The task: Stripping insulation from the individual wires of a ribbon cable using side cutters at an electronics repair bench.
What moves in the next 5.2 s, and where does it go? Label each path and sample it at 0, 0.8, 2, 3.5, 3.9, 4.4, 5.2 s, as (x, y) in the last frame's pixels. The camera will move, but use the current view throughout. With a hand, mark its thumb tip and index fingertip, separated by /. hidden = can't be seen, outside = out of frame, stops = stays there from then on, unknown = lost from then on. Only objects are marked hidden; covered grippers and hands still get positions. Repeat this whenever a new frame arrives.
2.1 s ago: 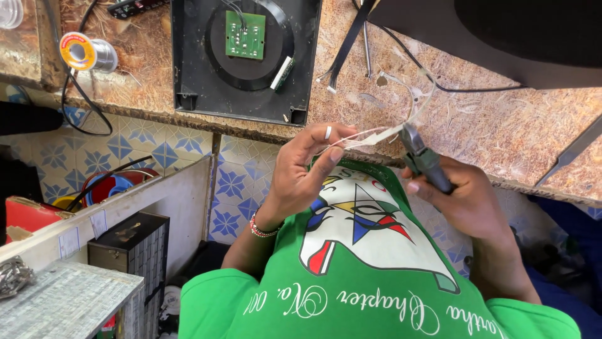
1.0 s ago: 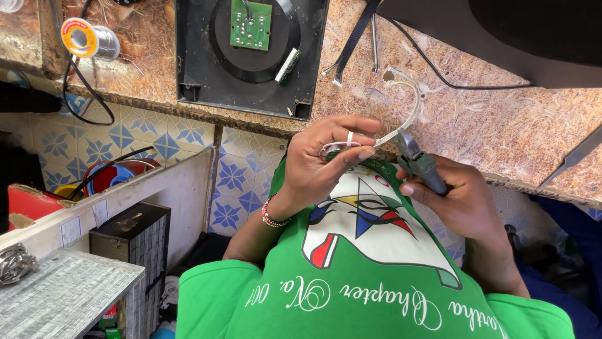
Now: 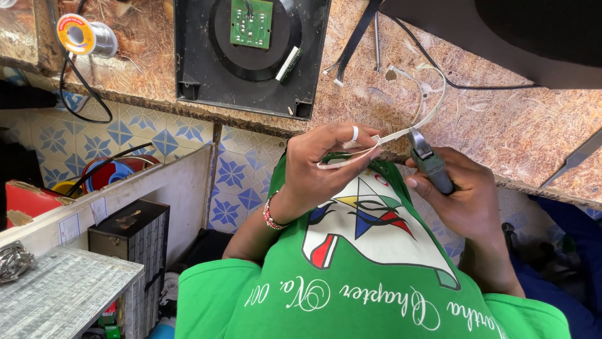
green-handled side cutters: (430, 164) (408, 165) (419, 166) (417, 155) (417, 154) (448, 147) (479, 128)
white ribbon cable: (389, 137) (387, 132) (400, 144) (396, 123) (395, 113) (387, 106) (390, 89)
white ribbon cable remnant with loose strands: hidden hidden hidden hidden hidden (329, 129) (327, 71)
left hand: (378, 152)/(372, 140) (371, 146)/(367, 143) (375, 156)/(371, 155) (374, 138)/(367, 135) (374, 135)/(366, 135) (355, 127)/(349, 120) (359, 102)/(336, 31)
right hand: (410, 180)/(412, 170) (391, 174)/(400, 161) (410, 172)/(430, 173) (415, 162)/(430, 164) (416, 158)/(428, 161) (437, 155)/(454, 151) (394, 108)/(378, 99)

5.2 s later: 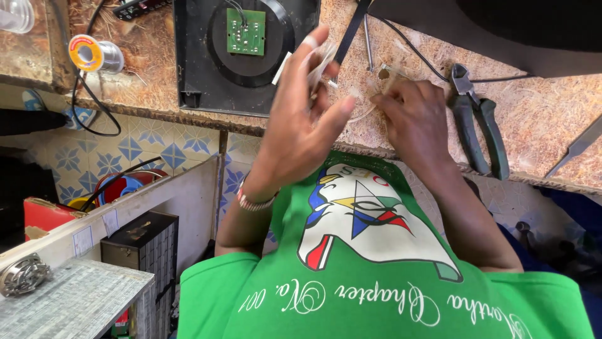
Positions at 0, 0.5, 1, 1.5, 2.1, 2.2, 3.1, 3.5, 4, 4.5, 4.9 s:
white ribbon cable: (387, 87) (401, 141) (394, 138) (399, 157) (403, 161) (403, 162) (409, 174) (413, 176) (409, 174) (408, 163) (405, 170)
white ribbon cable remnant with loose strands: (320, 68) (374, 47) (363, 54) stops
left hand: (352, 94)/(327, 30) (394, 95)/(397, 56) (389, 146)/(389, 132) (399, 157)/(397, 149) (396, 161)/(396, 156) (396, 162)/(396, 158) (402, 169)/(401, 166) (405, 169)/(409, 165) (400, 168)/(402, 161) (403, 162)/(404, 149) (398, 168)/(397, 162)
right hand: (392, 105)/(375, 97) (412, 142)/(411, 130) (380, 169)/(388, 158) (396, 156)/(408, 153) (399, 159)/(407, 159) (401, 160)/(407, 161) (404, 182)/(417, 182) (409, 179)/(418, 180) (405, 177)/(415, 179) (410, 168)/(416, 169) (403, 167)/(413, 170)

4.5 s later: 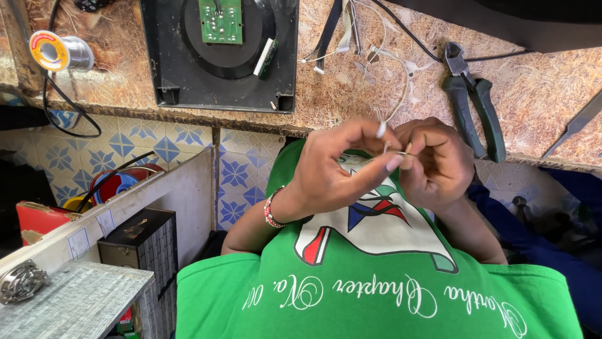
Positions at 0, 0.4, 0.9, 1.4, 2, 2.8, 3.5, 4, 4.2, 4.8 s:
green-handled side cutters: (470, 98) (470, 98) (470, 98) (470, 98) (470, 98) (474, 98) (482, 120) (398, 148) (397, 150) (388, 158)
white ribbon cable: (399, 153) (395, 160) (397, 164) (396, 162) (396, 157) (351, 114) (342, 118) (359, 137) (358, 141) (366, 134)
left hand: (393, 153)/(394, 138) (388, 159)/(387, 152) (394, 162)/(391, 156) (394, 155)/(392, 152) (405, 160)/(408, 142) (346, 125)/(369, 133) (336, 127)/(358, 141) (360, 136)/(359, 158) (361, 139)/(358, 160) (359, 134)/(361, 157)
right hand: (402, 157)/(409, 157) (394, 156)/(404, 159) (398, 158)/(405, 159) (398, 154)/(407, 157) (417, 156)/(422, 156) (473, 123)/(485, 119) (440, 119)/(432, 95) (392, 140)/(396, 149) (391, 142)/(395, 151) (367, 167)/(375, 169)

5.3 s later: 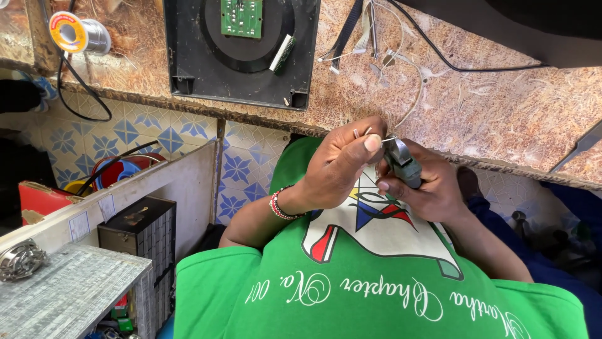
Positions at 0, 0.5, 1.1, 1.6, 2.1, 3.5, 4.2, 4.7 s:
green-handled side cutters: (404, 164) (423, 151) (449, 126) (464, 135) (458, 137) (426, 151) (423, 160) (425, 161)
white ribbon cable: (382, 140) (376, 136) (381, 125) (401, 136) (390, 144) (381, 165) (384, 161) (386, 163)
left hand: (369, 137)/(364, 156) (361, 136)/(366, 154) (373, 130)/(389, 153) (392, 140)/(403, 163) (387, 148)/(374, 176) (373, 150)/(366, 177) (374, 156)/(353, 175) (376, 155)/(356, 184)
right hand: (381, 185)/(384, 185) (395, 158)/(399, 156) (428, 140)/(433, 127) (409, 158)/(418, 134) (412, 153)/(413, 139) (397, 177)/(411, 193) (415, 163)/(436, 168) (438, 155)/(445, 171)

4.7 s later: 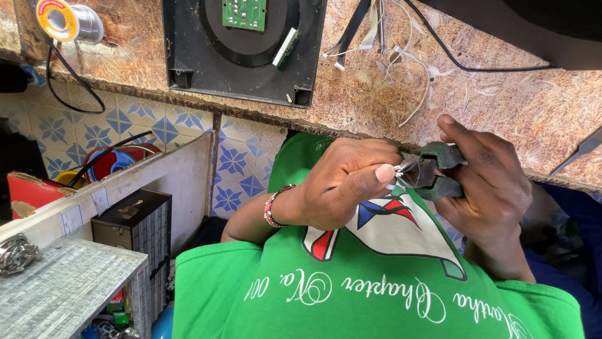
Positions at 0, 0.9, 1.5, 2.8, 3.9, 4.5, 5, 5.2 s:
green-handled side cutters: (436, 171) (419, 166) (436, 171) (445, 186) (443, 191) (439, 197) (442, 204) (443, 207)
white ribbon cable: (397, 174) (388, 169) (397, 179) (404, 190) (388, 193) (389, 199) (391, 209) (391, 215)
left hand: (388, 167)/(364, 192) (379, 161)/(360, 187) (388, 173)/(365, 197) (396, 187)/(374, 203) (366, 192)/(347, 197) (362, 197)/(351, 201) (366, 208)/(355, 209) (367, 214)/(354, 213)
right hand: (447, 162)/(452, 178) (401, 169)/(411, 169) (434, 168)/(446, 174) (451, 181)/(466, 202) (445, 202)/(468, 189) (450, 199)/(469, 198) (455, 217)/(467, 202) (456, 220)/(457, 201)

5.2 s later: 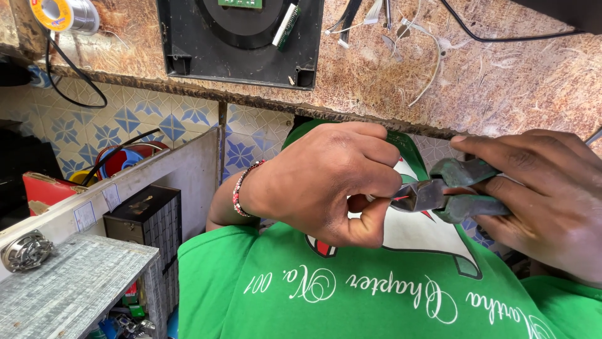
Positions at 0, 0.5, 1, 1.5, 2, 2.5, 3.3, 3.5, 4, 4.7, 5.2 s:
green-handled side cutters: (451, 191) (455, 196) (457, 197) (457, 197) (456, 196) (459, 200) (457, 199) (461, 201) (464, 194) (461, 185) (468, 164)
white ribbon cable: (394, 199) (396, 206) (399, 206) (398, 205) (398, 203) (402, 208) (401, 206) (404, 207) (398, 200) (393, 193) (400, 174)
left hand: (368, 199)/(354, 198) (368, 205)/(355, 205) (372, 203)/(359, 205) (372, 202)/(358, 204) (372, 201)/(359, 202) (373, 204)/(358, 205) (373, 204)/(358, 205) (380, 207)/(363, 206) (384, 201)/(366, 205) (386, 194)/(356, 195) (392, 170)/(386, 199)
right hand: (466, 204)/(467, 184) (472, 203)/(482, 191) (474, 197)/(475, 182) (479, 193)/(474, 180) (472, 196)/(472, 178) (471, 202)/(474, 186) (473, 207)/(478, 186) (472, 203)/(480, 190) (483, 198)/(478, 179) (471, 200)/(492, 179) (473, 166)/(487, 174)

